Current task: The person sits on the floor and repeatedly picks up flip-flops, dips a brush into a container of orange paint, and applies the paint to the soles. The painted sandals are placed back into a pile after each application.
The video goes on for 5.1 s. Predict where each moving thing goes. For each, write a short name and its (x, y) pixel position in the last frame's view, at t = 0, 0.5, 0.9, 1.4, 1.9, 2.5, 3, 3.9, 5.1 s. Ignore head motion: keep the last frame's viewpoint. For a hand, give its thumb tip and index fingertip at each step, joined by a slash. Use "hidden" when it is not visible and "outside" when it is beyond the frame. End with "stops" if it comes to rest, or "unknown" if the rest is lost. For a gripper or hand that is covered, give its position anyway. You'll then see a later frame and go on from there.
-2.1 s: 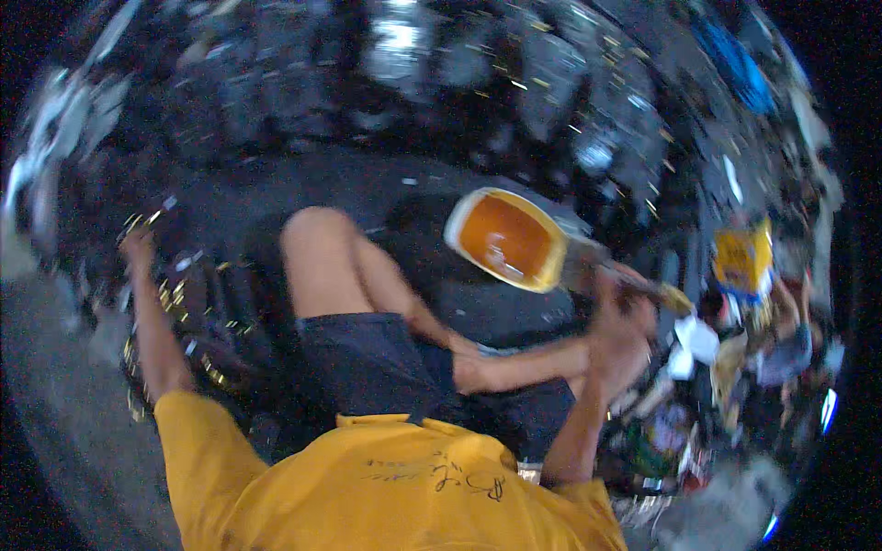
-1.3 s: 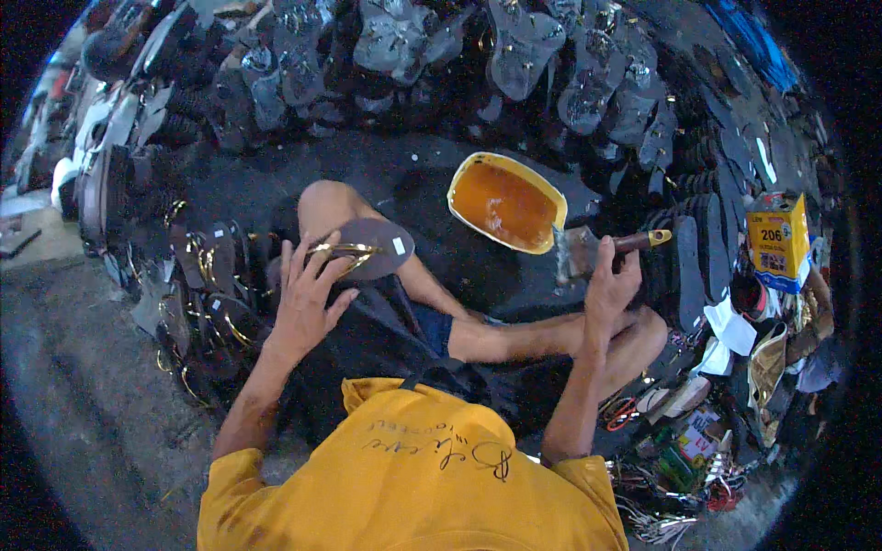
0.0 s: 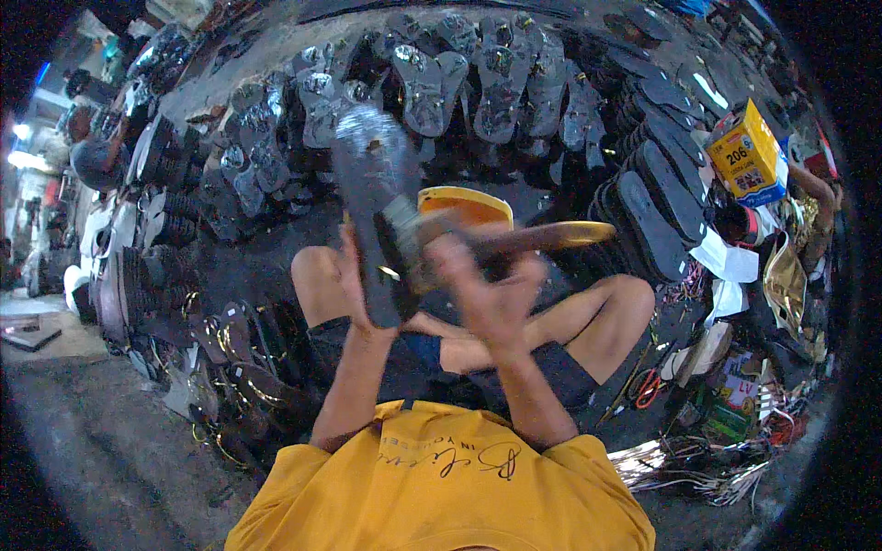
wooden-handled paintbrush: (485, 241) (477, 252) (564, 257) (588, 226) (585, 226) (602, 234) (624, 204) (567, 219) (552, 203)
brown flip-flop with gold straps: (380, 214) (374, 208) (343, 167) (334, 176) (265, 32) (317, 89) hidden hidden hidden
brown flip-flop with gold straps: hidden hidden hidden hidden hidden hidden hidden (189, 325) (348, 250)
left hand: (348, 242)/(386, 216) (355, 250)/(384, 225) (342, 227)/(332, 183) (347, 251)/(351, 198) (251, 37)/(265, 36) (332, 128)/(341, 121) (206, 294)/(197, 287) (204, 294)/(194, 314) (337, 302)/(333, 283)
right hand: (433, 250)/(449, 233) (429, 256)/(453, 237) (524, 252)/(544, 248) (573, 215)/(579, 223) (570, 217)/(574, 224) (585, 220)/(592, 237) (615, 200)/(626, 205) (561, 216)/(573, 219) (564, 196)/(551, 186)

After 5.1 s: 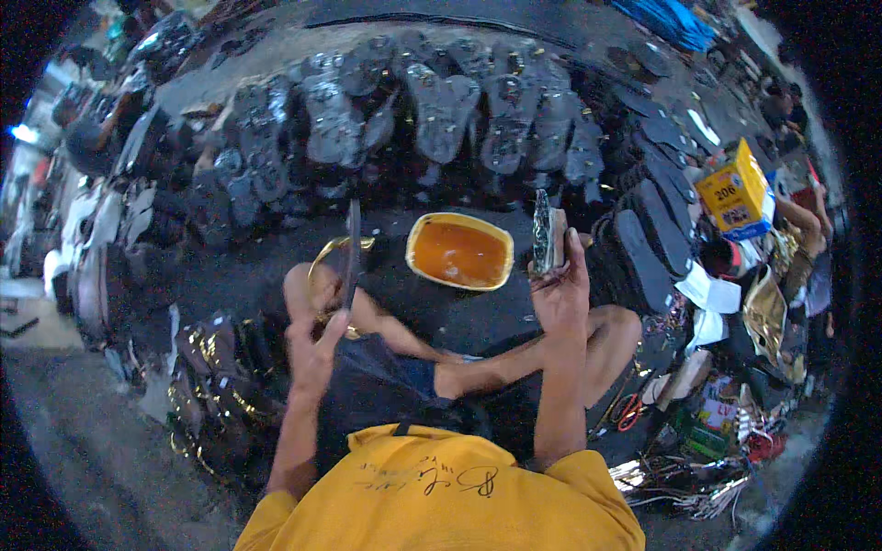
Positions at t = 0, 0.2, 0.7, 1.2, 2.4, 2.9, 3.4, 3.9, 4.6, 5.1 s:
wooden-handled paintbrush: (557, 237) (535, 223) (492, 244) (462, 301) (587, 260) (581, 255) (587, 255) (603, 250) (626, 246) (601, 251)
brown flip-flop with gold straps: (350, 269) (381, 279) (406, 275) (375, 218) (361, 218) (205, 118) (267, 138) (291, 143) hidden hidden
brown flip-flop with gold straps: hidden hidden hidden hidden hidden hidden hidden (185, 399) (215, 398) (166, 285)
left hand: (336, 321)/(331, 300) (365, 297)/(377, 274) (392, 304)/(404, 274) (348, 257)/(398, 249) (339, 300)/(338, 259) (235, 211)/(199, 180) (248, 157)/(270, 138) (238, 296)/(236, 288) (209, 364)/(207, 364) (183, 311)/(166, 296)
right hand: (569, 230)/(557, 220) (541, 220)/(534, 210) (459, 230)/(474, 220) (422, 285)/(449, 259) (569, 251)/(573, 258) (570, 245)/(574, 254) (572, 246)/(575, 256) (596, 240)/(601, 254) (614, 244)/(627, 243) (588, 252)/(598, 248)

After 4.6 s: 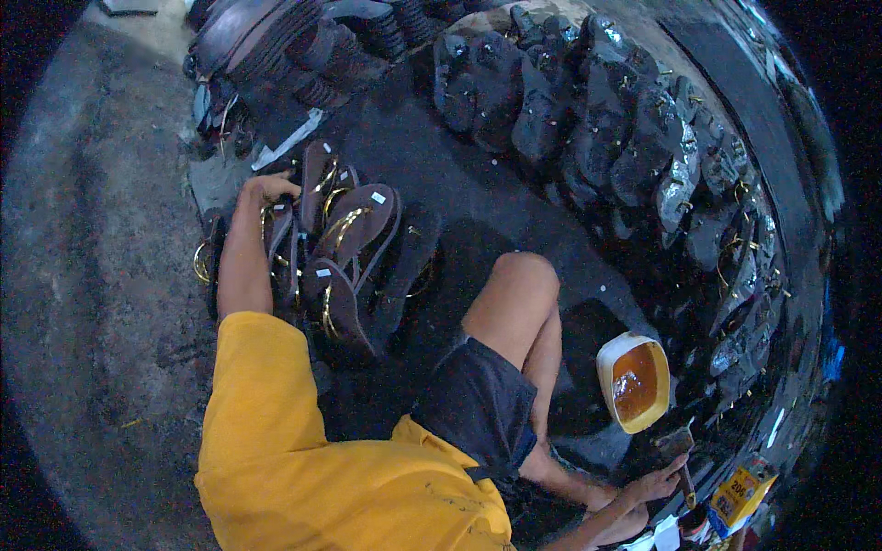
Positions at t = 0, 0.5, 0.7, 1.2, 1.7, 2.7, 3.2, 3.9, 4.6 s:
wooden-handled paintbrush: (682, 463) (682, 468) (675, 424) (678, 439) (703, 459) (654, 488) (699, 461) (663, 444) (658, 413)
brown flip-flop with gold straps: (276, 234) (364, 108) (499, 300) (520, 339) (643, 417) (685, 393) (681, 390) (727, 216) (716, 220)
left hand: (300, 197)/(295, 190) (345, 148)/(338, 111) (455, 281)/(453, 252) (466, 352)/(481, 339) (591, 390)/(609, 383) (620, 378)/(643, 369) (631, 368)/(652, 363) (697, 188)/(706, 197) (333, 242)/(312, 203)
right hand: (681, 457)/(683, 459) (679, 463)/(682, 462) (671, 424)/(675, 426) (674, 437)/(675, 435) (706, 451)/(712, 442) (648, 478)/(663, 470) (685, 457)/(694, 451) (669, 433)/(660, 429) (653, 413)/(661, 413)

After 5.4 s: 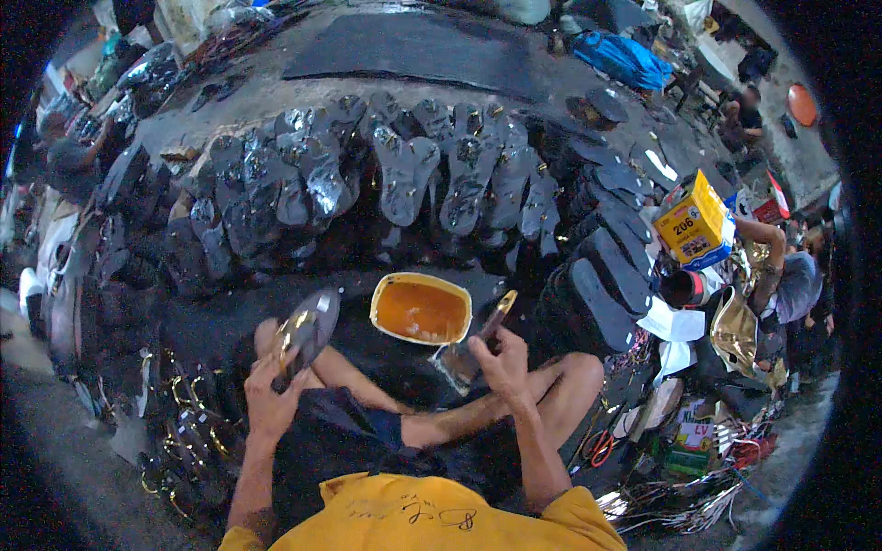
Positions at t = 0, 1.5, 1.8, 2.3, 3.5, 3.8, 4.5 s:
wooden-handled paintbrush: (475, 344) (463, 329) (515, 299) (560, 306) (450, 310) (506, 316) (510, 275)
brown flip-flop with gold straps: (305, 337) (353, 285) (351, 288) (377, 197) hidden hidden hidden
brown flip-flop with gold straps: hidden hidden hidden hidden (215, 369) (301, 371) (361, 338)
left hand: (299, 372)/(297, 353) (333, 320)/(362, 304) (338, 319)/(359, 301) (346, 219)/(369, 202) (226, 395)/(214, 386) (285, 407)/(277, 390) (332, 363)/(367, 347)
right hand: (494, 325)/(499, 327) (404, 345)/(430, 331) (485, 286)/(490, 285) (545, 294)/(546, 297) (455, 306)/(465, 301) (500, 310)/(509, 309) (477, 272)/(482, 259)

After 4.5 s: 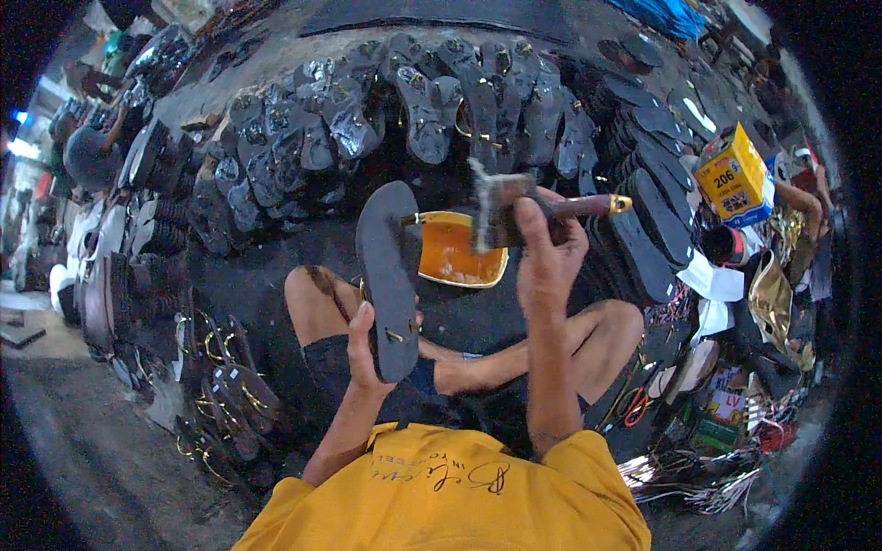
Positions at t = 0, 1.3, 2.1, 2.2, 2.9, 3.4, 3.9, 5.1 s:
wooden-handled paintbrush: (544, 209) (461, 304) (581, 254) (579, 253) (576, 250) (574, 253) (563, 240) (560, 233)
brown flip-flop with gold straps: (389, 280) (387, 232) (383, 226) (386, 228) (248, 52) hidden hidden hidden
brown flip-flop with gold straps: hidden hidden hidden hidden hidden hidden (244, 398) (371, 281)
left hand: (358, 307)/(396, 289) (340, 275)/(386, 247) (372, 302)/(370, 259) (375, 302)/(371, 261) (222, 60)/(241, 52) (341, 79)/(356, 78) (267, 391)/(233, 392) (357, 317)/(364, 291)
right hand: (508, 205)/(514, 192) (420, 285)/(442, 270) (564, 242)/(569, 249) (562, 242)/(567, 250) (564, 241)/(564, 248) (562, 239)/(564, 251) (544, 241)/(557, 236) (539, 240)/(550, 224)

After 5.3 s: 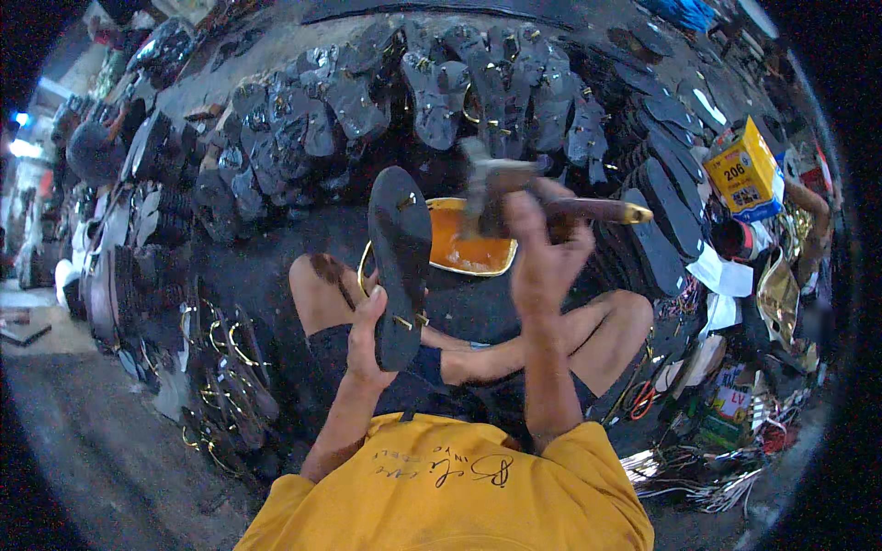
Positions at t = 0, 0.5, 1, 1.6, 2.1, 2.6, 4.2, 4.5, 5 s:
wooden-handled paintbrush: (544, 207) (533, 166) (488, 262) (489, 294) (592, 241) (593, 240) (508, 233) (548, 229) (572, 221)
brown flip-flop with gold straps: (400, 266) (429, 290) (376, 227) (379, 205) (358, 202) (362, 197) hidden hidden hidden
brown flip-flop with gold straps: hidden hidden hidden hidden hidden hidden (248, 338) (285, 304) (379, 274)
brown flip-flop with gold straps: hidden hidden hidden hidden hidden hidden (220, 333) (248, 306) (256, 304)
left hand: (381, 296)/(399, 274) (399, 321)/(411, 290) (348, 268)/(393, 252) (342, 270)/(372, 235) (342, 279)/(338, 239) (346, 271)/(340, 232) (266, 355)/(256, 361) (307, 348)/(292, 333) (353, 298)/(385, 281)
right hand: (507, 197)/(514, 183) (476, 181)/(482, 194) (421, 274)/(448, 257) (447, 295)/(468, 274) (579, 231)/(579, 239) (576, 230)/(576, 240) (506, 239)/(512, 231) (536, 226)/(546, 223) (568, 215)/(570, 212)

